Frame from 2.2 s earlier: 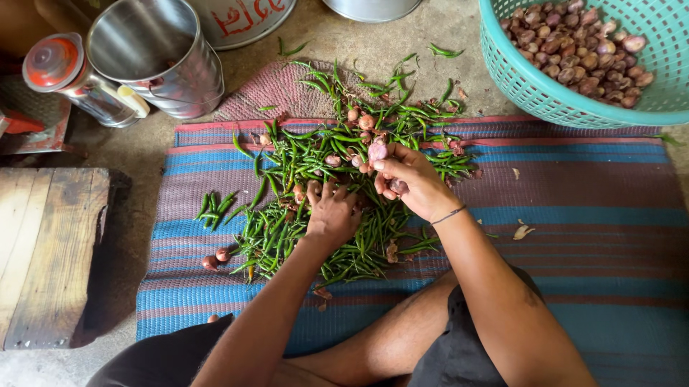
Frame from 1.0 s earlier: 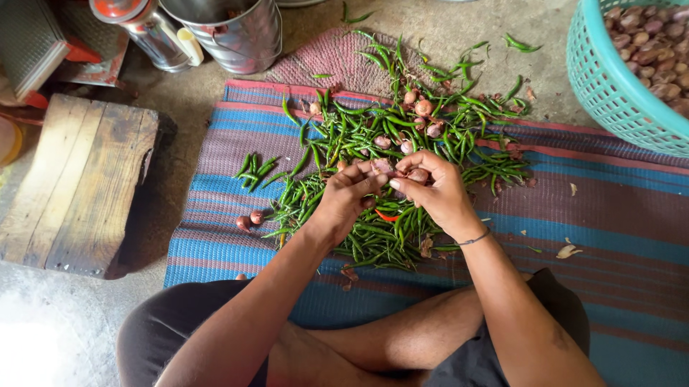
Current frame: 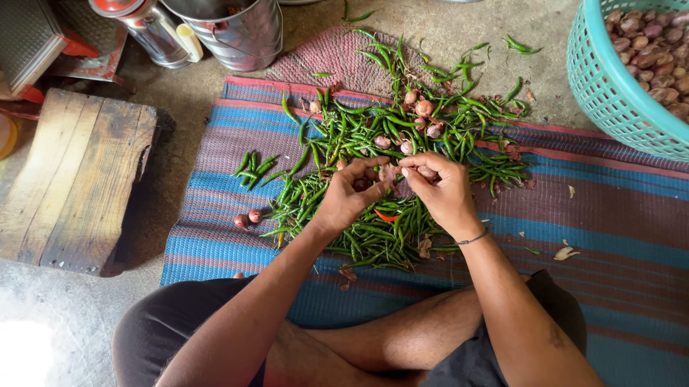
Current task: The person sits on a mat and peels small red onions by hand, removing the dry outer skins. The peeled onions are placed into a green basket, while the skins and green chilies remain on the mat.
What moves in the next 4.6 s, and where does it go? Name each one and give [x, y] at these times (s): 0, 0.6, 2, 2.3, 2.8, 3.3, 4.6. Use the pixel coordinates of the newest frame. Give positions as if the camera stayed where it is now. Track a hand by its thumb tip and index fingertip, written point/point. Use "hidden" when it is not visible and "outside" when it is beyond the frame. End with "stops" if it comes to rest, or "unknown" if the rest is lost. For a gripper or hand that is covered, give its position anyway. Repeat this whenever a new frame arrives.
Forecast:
handful of small red onions: [426, 172] [417, 180] [446, 179] [457, 172] [444, 170] [445, 170] [438, 171]
left hand: [387, 187]/[387, 163] [386, 185]/[385, 164] [370, 166]/[364, 154] [382, 187]/[376, 173] [400, 154]/[402, 152] [412, 146]/[413, 144] [343, 151]/[348, 147]
right hand: [407, 173]/[403, 165] [400, 179]/[392, 170] [437, 153]/[434, 151] [461, 138]/[452, 143] [464, 132]/[427, 148] [461, 131]/[424, 148] [451, 148]/[440, 143]

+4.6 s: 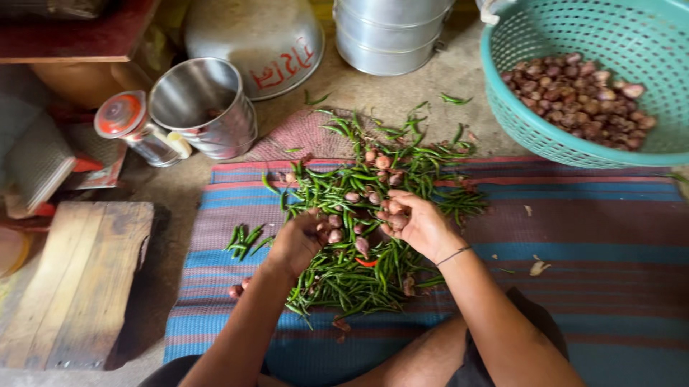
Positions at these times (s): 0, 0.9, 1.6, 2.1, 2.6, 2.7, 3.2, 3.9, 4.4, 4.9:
handful of small red onions: [395, 216] [361, 244] [362, 241] [363, 239] [369, 235] [371, 228] [404, 199] [404, 218] [592, 58] hidden
left hand: [313, 215]/[318, 210] [334, 243]/[333, 220] [311, 204]/[318, 201] [332, 228]/[335, 217] [337, 239]/[340, 228] [341, 240]/[339, 228] [336, 208]/[351, 200] [396, 195]/[408, 188] [543, 23]/[517, 25] [365, 185]/[368, 165]
right hand: [400, 195]/[391, 193] [359, 250]/[367, 238] [373, 229]/[371, 222] [367, 245]/[368, 232] [357, 244]/[367, 234] [356, 237]/[365, 231] [422, 173]/[401, 174] [417, 177]/[416, 169] [505, 172]/[496, 169] [441, 165]/[439, 164]

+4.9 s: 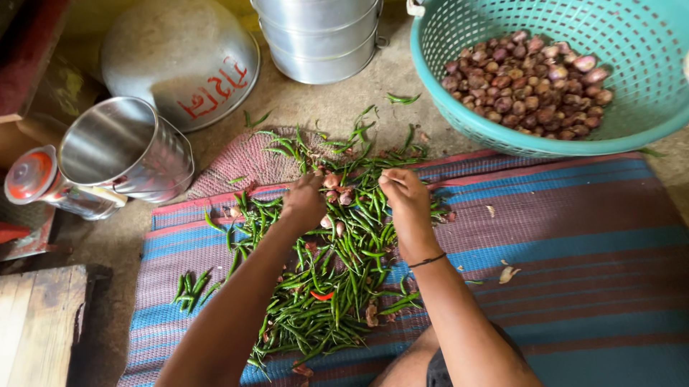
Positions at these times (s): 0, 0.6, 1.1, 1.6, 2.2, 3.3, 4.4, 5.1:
bunch of small red onions: [335, 189] [348, 201] [321, 223] [322, 213] [379, 210] hidden [343, 213] [323, 225]
left hand: [321, 202]/[322, 178] [353, 219]/[354, 190] [320, 218]/[319, 207] [299, 196]/[319, 183] [315, 198]/[304, 181] [271, 205]/[277, 199] [308, 229]/[306, 218] [302, 228]/[293, 222]
right hand: [386, 178]/[387, 175] [396, 172]/[397, 168] [380, 179]/[380, 176] [349, 191]/[337, 199] [391, 172]/[381, 181] [348, 241]/[345, 230] [337, 216]/[339, 215] [331, 237]/[332, 223]

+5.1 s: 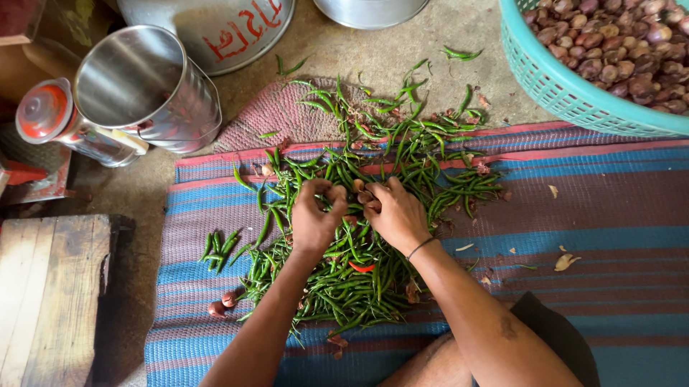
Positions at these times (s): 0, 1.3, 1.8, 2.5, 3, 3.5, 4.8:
bunch of small red onions: [366, 197] [416, 161] [349, 214] [340, 209] [340, 201] [345, 208] hidden
left hand: [339, 197]/[327, 189] [366, 175]/[366, 169] [269, 208]/[285, 203] [296, 214]/[309, 205] [305, 219]/[319, 214] [309, 221]/[322, 212] [258, 200]/[263, 200]
right hand: [368, 208]/[370, 193] [423, 133]/[415, 129] [341, 188]/[334, 190] [323, 225]/[315, 204] [324, 215]/[315, 190] [333, 221]/[314, 198] [358, 166]/[357, 154]

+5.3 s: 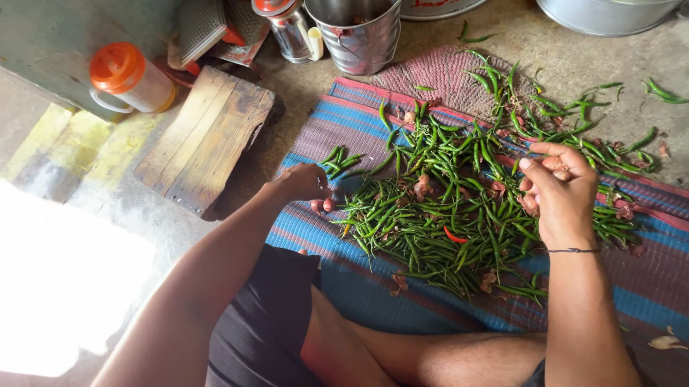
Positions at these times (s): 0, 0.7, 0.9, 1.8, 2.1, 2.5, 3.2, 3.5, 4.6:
bunch of small red onions: hidden hidden [521, 171] [498, 195] [575, 174] outside hidden hidden hidden
left hand: [329, 196]/[324, 185] [520, 168]/[496, 143] [546, 182]/[507, 142] [484, 171]/[502, 178] [575, 137]/[587, 156] outside [390, 183]/[389, 174] [392, 200]/[391, 185] [392, 225]/[397, 192]
right hand: [521, 165]/[530, 152] [521, 160]/[492, 160] [527, 162]/[504, 158] [516, 186]/[523, 164] outside outside [494, 169]/[497, 161] [431, 205]/[419, 185] [522, 209]/[518, 183]

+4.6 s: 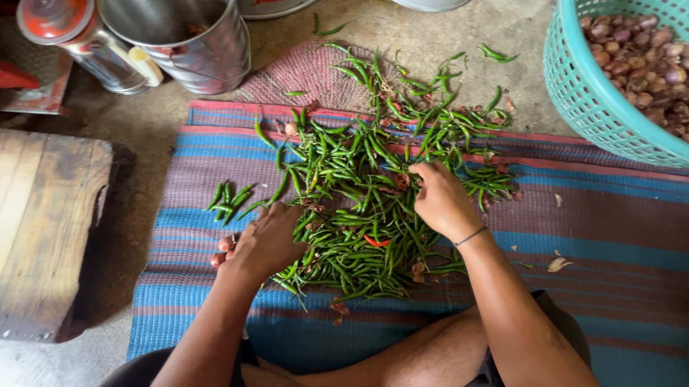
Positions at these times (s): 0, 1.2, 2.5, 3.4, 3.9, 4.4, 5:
small pale onion: [291, 129] [291, 129] [330, 187] [333, 186] [334, 184] [332, 185] hidden
round pinkish onion: hidden hidden [391, 189] [378, 179] [371, 179] [365, 181] [347, 198]
left hand: [305, 248]/[299, 209] [306, 154]/[299, 132] [323, 198]/[325, 173] [328, 195]/[333, 166] [321, 185]/[338, 175] [321, 188]/[335, 180] [330, 196]/[346, 184]
right hand: [421, 192]/[411, 168] [403, 171]/[397, 173] [386, 193]/[377, 176] [377, 196]/[376, 165] [374, 195]/[370, 165] [373, 193]/[365, 169] [367, 205]/[357, 182]

